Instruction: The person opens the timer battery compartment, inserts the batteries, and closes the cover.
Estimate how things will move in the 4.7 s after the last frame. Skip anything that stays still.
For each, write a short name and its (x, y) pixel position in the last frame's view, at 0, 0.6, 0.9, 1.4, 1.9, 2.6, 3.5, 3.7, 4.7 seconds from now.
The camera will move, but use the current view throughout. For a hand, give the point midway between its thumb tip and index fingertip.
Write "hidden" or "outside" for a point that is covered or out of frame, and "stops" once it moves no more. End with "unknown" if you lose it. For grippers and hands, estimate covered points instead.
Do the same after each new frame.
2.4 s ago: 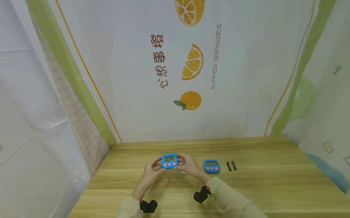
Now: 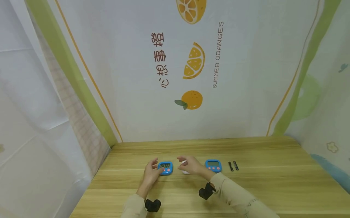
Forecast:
white digital timer: (186, 168) (186, 168) (189, 167) (188, 168) (189, 170) (188, 156) (189, 152) (191, 151) (194, 156)
left hand: (158, 164) (178, 164) (182, 168) (181, 169) (182, 172) (180, 157) (181, 155) stops
right hand: (175, 163) (191, 164) (192, 166) (190, 170) (190, 172) (191, 156) (193, 152) stops

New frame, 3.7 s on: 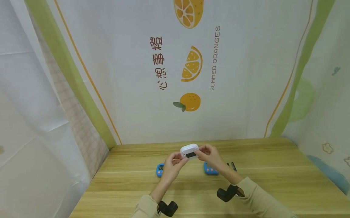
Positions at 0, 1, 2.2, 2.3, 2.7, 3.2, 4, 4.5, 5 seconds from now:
white digital timer: (189, 151) (191, 156) (190, 157) (190, 157) (190, 159) (190, 159) (194, 161) (194, 164) (192, 164)
white battery cover: (189, 148) (193, 151) (195, 156) (195, 156) (195, 158) (197, 159) (200, 160) stops
right hand: (194, 152) (193, 153) (192, 152) (192, 153) (191, 155) (191, 156) (195, 157) stops

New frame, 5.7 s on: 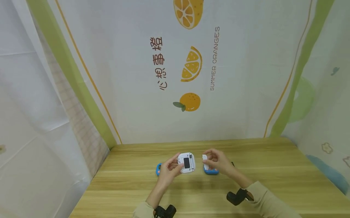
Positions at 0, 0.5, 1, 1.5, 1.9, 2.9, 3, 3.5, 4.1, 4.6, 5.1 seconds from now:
white battery cover: (206, 162) (205, 184) (203, 189) stops
black battery: (232, 163) (232, 163) (232, 163) (232, 163) (232, 163) (232, 163) (232, 163) (234, 165) (234, 166) (236, 166) (221, 164)
right hand: (201, 160) (199, 181) (198, 186) (199, 188) (199, 182) (231, 160) (232, 162) (232, 166) (231, 168) (233, 168) (218, 165)

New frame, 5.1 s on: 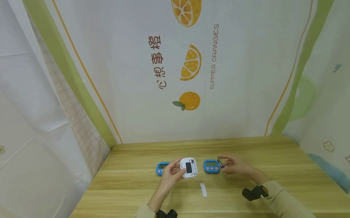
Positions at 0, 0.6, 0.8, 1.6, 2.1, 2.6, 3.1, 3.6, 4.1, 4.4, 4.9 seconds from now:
white digital timer: (189, 167) (187, 167) (188, 166) (188, 166) (188, 166) (191, 169) (191, 169) (192, 171) (194, 172) (193, 173) (189, 170)
black battery: (220, 163) (199, 164) (196, 165) (194, 165) (194, 166) (196, 168) (197, 169) (197, 170) (199, 172) (199, 173) (194, 170)
left hand: (181, 164) (180, 164) (180, 163) (180, 163) (181, 164) (183, 165) (184, 166) (184, 167) (187, 169) (186, 170) (182, 167)
right hand: (218, 164) (198, 166) (194, 167) (192, 169) (194, 169) (195, 165) (194, 169) (194, 170) (195, 171) (196, 172) (199, 183)

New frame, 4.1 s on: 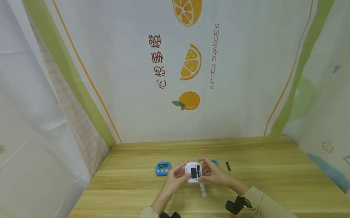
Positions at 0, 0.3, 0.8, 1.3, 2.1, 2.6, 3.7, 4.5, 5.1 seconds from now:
white digital timer: (194, 172) (193, 173) (189, 169) stops
white battery cover: (203, 190) (203, 190) (203, 190) (203, 190) (206, 194) (206, 185) (193, 168) stops
black battery: (199, 171) (199, 172) (194, 169) (195, 170) (194, 169) (192, 169) hidden hidden hidden
left hand: (186, 169) (186, 169) (182, 166) (182, 166) (181, 166) stops
right hand: (195, 171) (195, 171) (199, 183) (200, 190) (202, 193) (200, 182) (189, 164) stops

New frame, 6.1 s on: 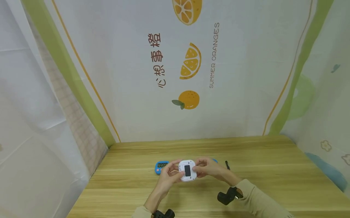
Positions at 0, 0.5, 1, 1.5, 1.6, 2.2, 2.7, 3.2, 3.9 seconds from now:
white digital timer: (188, 170) (188, 169) (187, 166) (188, 162) (188, 161) (188, 162) (186, 160) (182, 161) (182, 166)
white battery cover: (194, 170) (193, 167) (192, 162) hidden hidden hidden hidden hidden hidden
left hand: (181, 167) (180, 166) (178, 166) (177, 165) (178, 164) (180, 163) (177, 161) (174, 163) (174, 168)
right hand: (191, 171) (189, 169) (191, 167) (191, 161) (191, 161) (190, 163) (187, 161) (183, 162) (182, 168)

